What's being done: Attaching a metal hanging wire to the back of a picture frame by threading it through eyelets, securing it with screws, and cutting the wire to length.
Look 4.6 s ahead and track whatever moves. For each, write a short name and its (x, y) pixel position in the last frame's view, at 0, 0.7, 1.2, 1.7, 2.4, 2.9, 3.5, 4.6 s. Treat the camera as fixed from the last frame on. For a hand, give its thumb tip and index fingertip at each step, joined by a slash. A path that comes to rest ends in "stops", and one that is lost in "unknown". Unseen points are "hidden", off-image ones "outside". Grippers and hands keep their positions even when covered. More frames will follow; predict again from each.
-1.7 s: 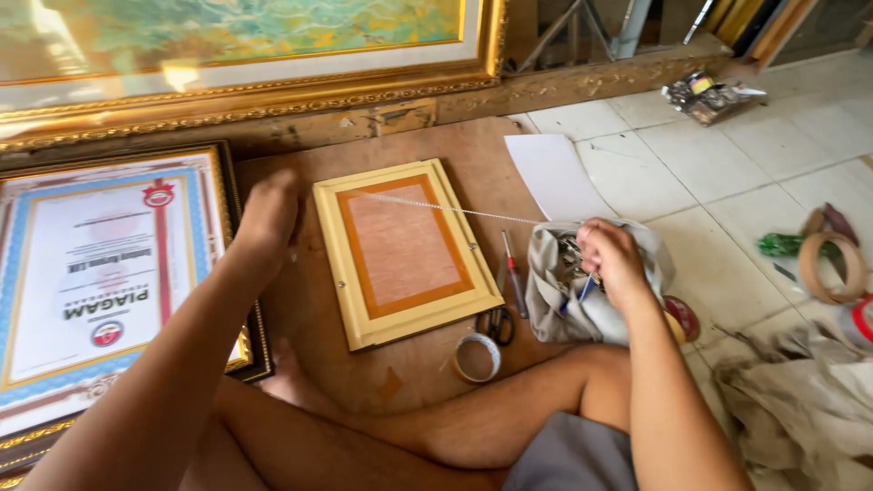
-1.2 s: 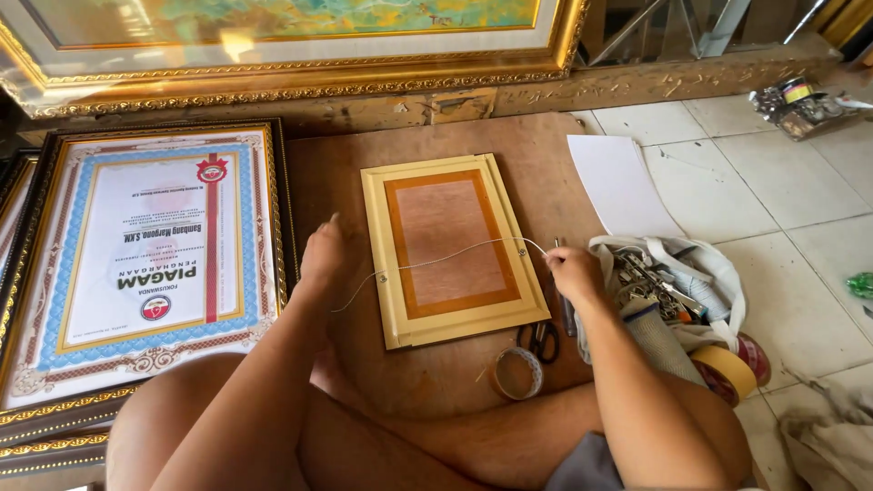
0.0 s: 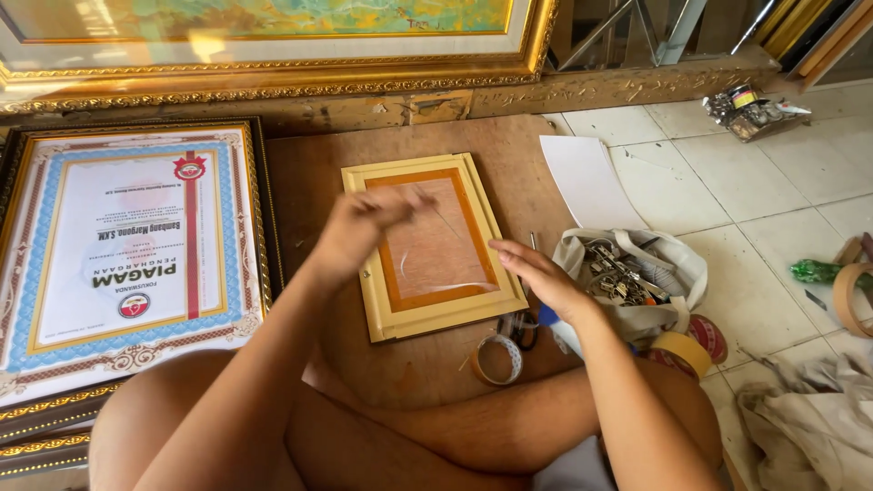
white hanging cord: (457, 239) (391, 206) (403, 265) (367, 264) (324, 259) (314, 252) (323, 248) (357, 261)
black-handled scissors: (520, 325) (520, 325) (516, 320) (513, 316) (521, 228) (407, 290) (434, 253) (498, 261)
left hand: (420, 202)/(425, 207) (250, 148)/(264, 153) (490, 286)/(483, 292) (462, 280)/(453, 290) (411, 231)/(408, 230) (395, 225)/(393, 225) (415, 234)/(413, 233) (334, 241)/(327, 257)
right hand: (501, 253)/(490, 240) (526, 252)/(519, 265) (492, 282)/(485, 296) (513, 286)/(507, 272) (502, 247)/(532, 224) (410, 289)/(393, 304) (435, 244)/(419, 264) (495, 280)/(513, 268)

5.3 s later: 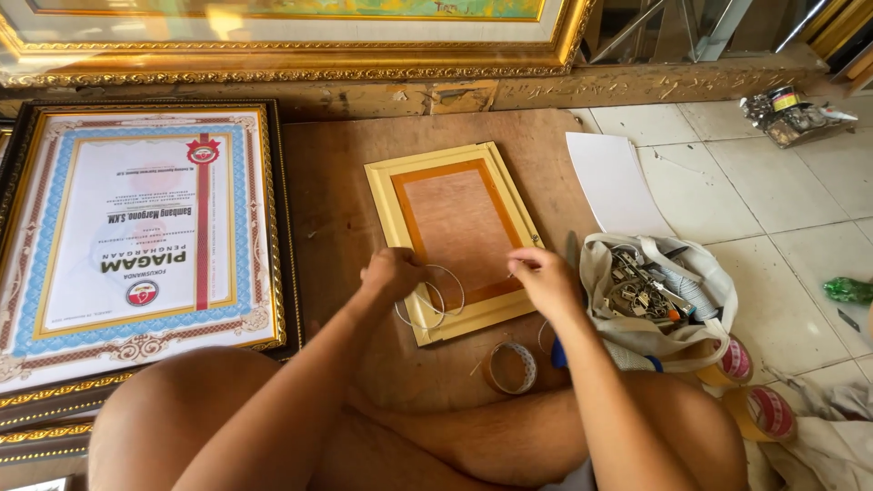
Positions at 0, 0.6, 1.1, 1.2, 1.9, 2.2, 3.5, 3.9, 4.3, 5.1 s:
white hanging cord: (447, 284) (449, 242) (465, 271) (466, 268) (460, 254) stops
left hand: (427, 271)/(421, 272) (466, 261)/(466, 255) (408, 250)/(401, 241) (394, 262)/(395, 258) (388, 277)/(393, 278) (392, 280)/(395, 277) (399, 284)/(395, 281) (404, 285)/(396, 280) (405, 287)/(395, 282) (396, 271)/(398, 275)
right hand: (512, 264)/(509, 257) (474, 242)/(471, 240) (546, 216)/(542, 210) (532, 216)/(530, 205) (415, 284)/(420, 278) (413, 283)/(422, 285) (412, 283)/(417, 282) stops

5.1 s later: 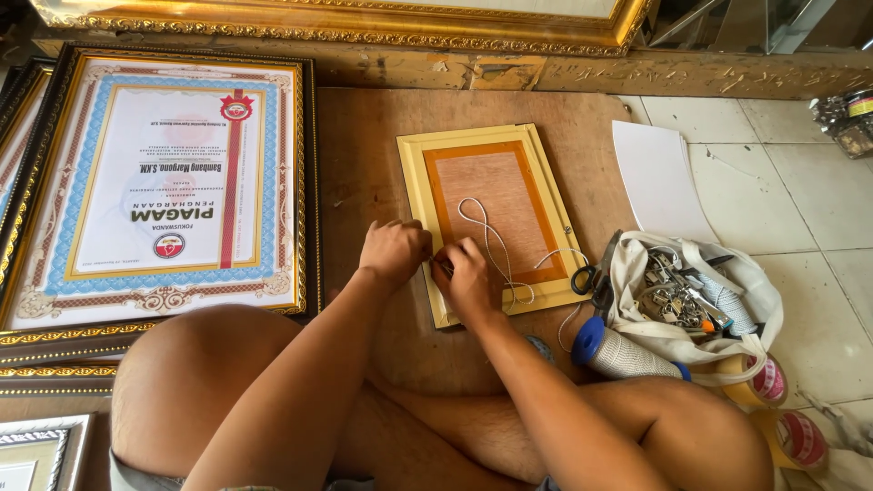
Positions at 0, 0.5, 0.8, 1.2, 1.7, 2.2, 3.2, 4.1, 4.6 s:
white hanging cord: (490, 240) (487, 232) (456, 254) (524, 261) (522, 258) (517, 252) (578, 196) (517, 273) (517, 282)
left hand: (423, 249)/(423, 253) (413, 209)/(406, 218) (442, 168)/(448, 169) (501, 241)/(507, 209) (503, 250)/(510, 216) (502, 250)/(513, 220) (466, 164)/(467, 216) (467, 251)/(447, 252) (542, 235)/(539, 238)
right hand: (436, 265)/(439, 262) (445, 275)/(450, 267) (511, 233)/(508, 254) (529, 247)/(532, 205) (517, 245)/(530, 212) (518, 256)/(524, 217) (747, 185)/(778, 189) (567, 230)/(599, 215) (552, 253)/(569, 238)

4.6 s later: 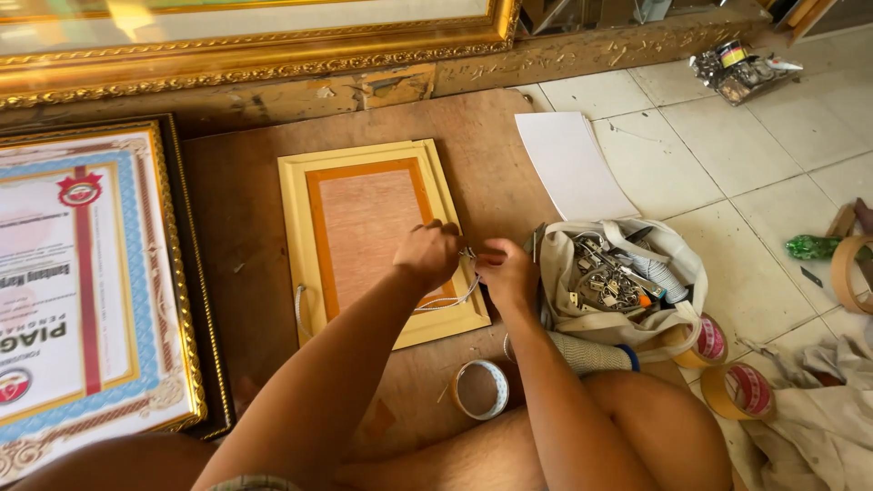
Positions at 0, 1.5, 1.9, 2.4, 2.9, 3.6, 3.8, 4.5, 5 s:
right hand: (473, 263)/(487, 243) (461, 263)/(475, 251) (461, 264)/(468, 255) (465, 262)/(464, 251) (468, 254)/(479, 246) (461, 257)/(470, 250) (462, 258)/(467, 251) (461, 254)/(470, 254) (468, 258)/(473, 258)

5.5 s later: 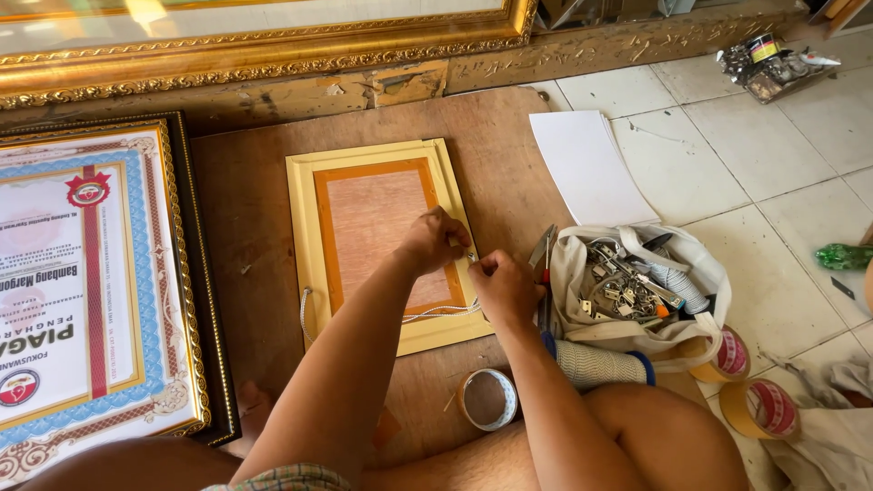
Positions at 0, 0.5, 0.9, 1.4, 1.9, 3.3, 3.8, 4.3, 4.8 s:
right hand: (475, 266)/(480, 271) (473, 268)/(477, 271) (475, 270)/(476, 270) (475, 273)/(477, 270) (471, 271)/(476, 269) (472, 270)/(477, 268) (472, 269)/(475, 268) (467, 263)/(479, 249) (474, 253)/(474, 250)

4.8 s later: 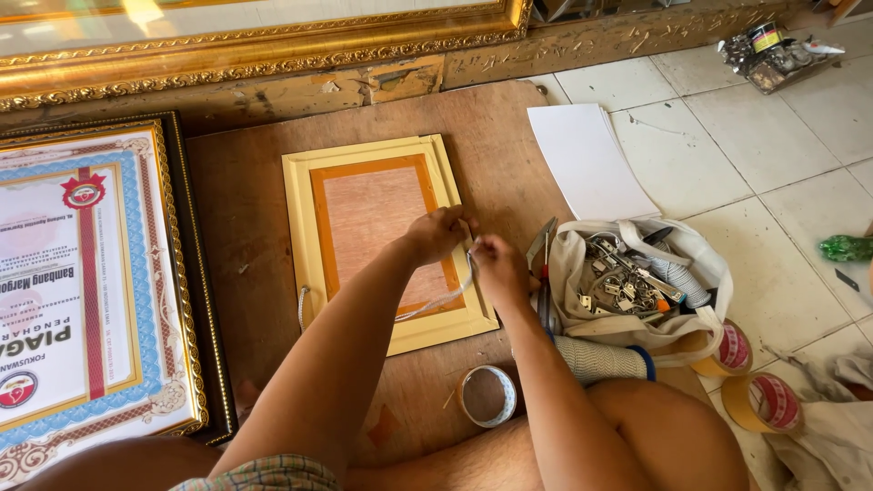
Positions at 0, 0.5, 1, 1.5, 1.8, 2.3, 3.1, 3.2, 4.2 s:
white hanging cord: (435, 303) (441, 259) (411, 267) (421, 318) (420, 313) (355, 319) (358, 321) (353, 318) (335, 307)
left hand: (465, 235)/(473, 232) (502, 205)/(499, 203) (417, 309)/(399, 253) (416, 356)/(407, 324) (419, 354)/(412, 322) (423, 349)/(414, 312) (452, 282)/(448, 244) (463, 267)/(469, 247) (474, 221)/(479, 225)
right hand: (473, 247)/(473, 244) (474, 237)/(472, 224) (478, 250)/(473, 245) (464, 275)/(456, 273) (449, 285)/(435, 283) (438, 291)/(424, 285) (470, 259)/(480, 231) (466, 256)/(476, 226) (490, 237)/(483, 221)

